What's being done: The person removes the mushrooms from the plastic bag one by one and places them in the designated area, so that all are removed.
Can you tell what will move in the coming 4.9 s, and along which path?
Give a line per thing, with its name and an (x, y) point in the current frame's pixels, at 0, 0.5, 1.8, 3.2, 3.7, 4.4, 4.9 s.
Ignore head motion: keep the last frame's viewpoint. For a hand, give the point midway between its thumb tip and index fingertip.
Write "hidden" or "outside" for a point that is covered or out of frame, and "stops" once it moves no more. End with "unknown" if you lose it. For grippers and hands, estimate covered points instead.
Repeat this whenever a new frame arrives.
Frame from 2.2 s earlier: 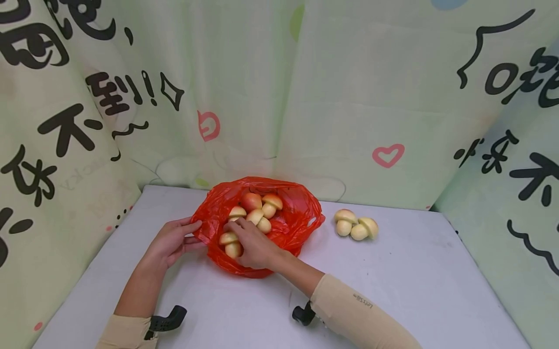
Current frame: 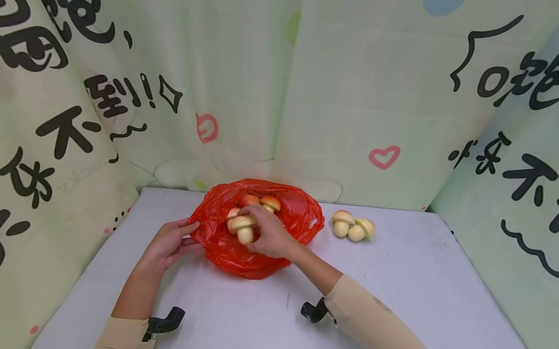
toy mushroom with a pinkish cap: (243, 229) (251, 225) (287, 221) (332, 231) (339, 238) (341, 243) (341, 244)
right hand: (250, 229) (257, 224) (292, 220) (336, 230) (342, 236) (344, 241) (345, 242)

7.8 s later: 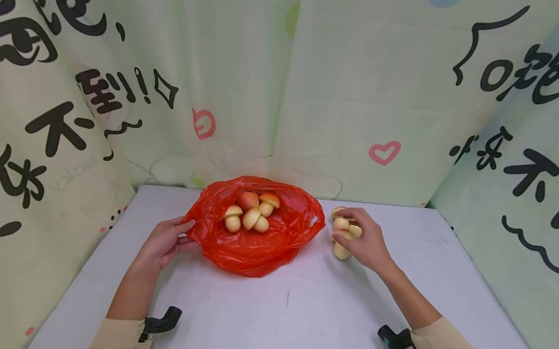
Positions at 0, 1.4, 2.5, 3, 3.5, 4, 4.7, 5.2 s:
right hand: (341, 223) (300, 209) (282, 212) (273, 215) (264, 217) (260, 216) (259, 219) (259, 222)

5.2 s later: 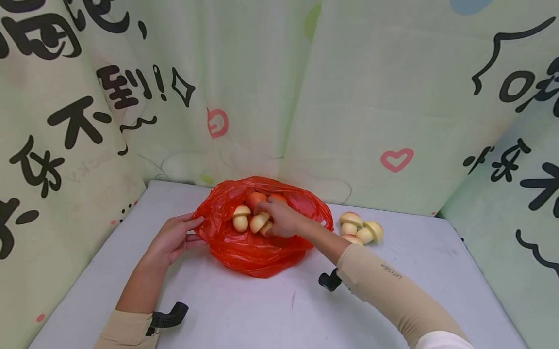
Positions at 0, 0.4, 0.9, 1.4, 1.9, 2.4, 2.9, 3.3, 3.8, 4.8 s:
toy mushroom with a pinkish cap: (262, 224) (261, 223) (261, 223) (262, 223) (267, 222) (272, 222) (280, 222) (287, 224) (294, 224) (321, 231)
right hand: (267, 223) (265, 223) (263, 221) (263, 221) (268, 219) (274, 218) (281, 218) (289, 218) (297, 218) (322, 224)

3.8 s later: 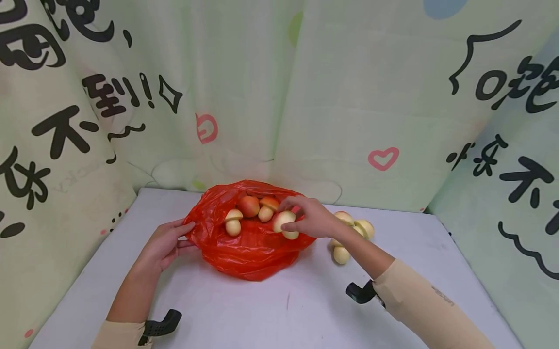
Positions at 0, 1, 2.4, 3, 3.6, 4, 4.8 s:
toy mushroom with a pinkish cap: (286, 225) (314, 231) (353, 242) (367, 245) (379, 249) stops
right hand: (288, 219) (313, 224) (353, 233) (366, 234) (377, 238) stops

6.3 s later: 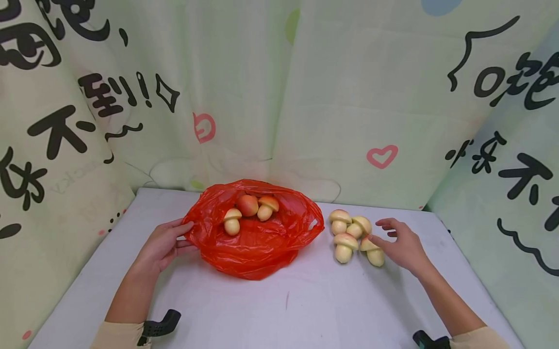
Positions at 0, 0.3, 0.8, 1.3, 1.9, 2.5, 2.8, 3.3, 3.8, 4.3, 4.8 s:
right hand: (377, 229) (374, 223) (355, 216) (335, 212) (311, 207) (290, 207) (284, 206) (274, 206) (270, 203) (268, 205) (268, 208)

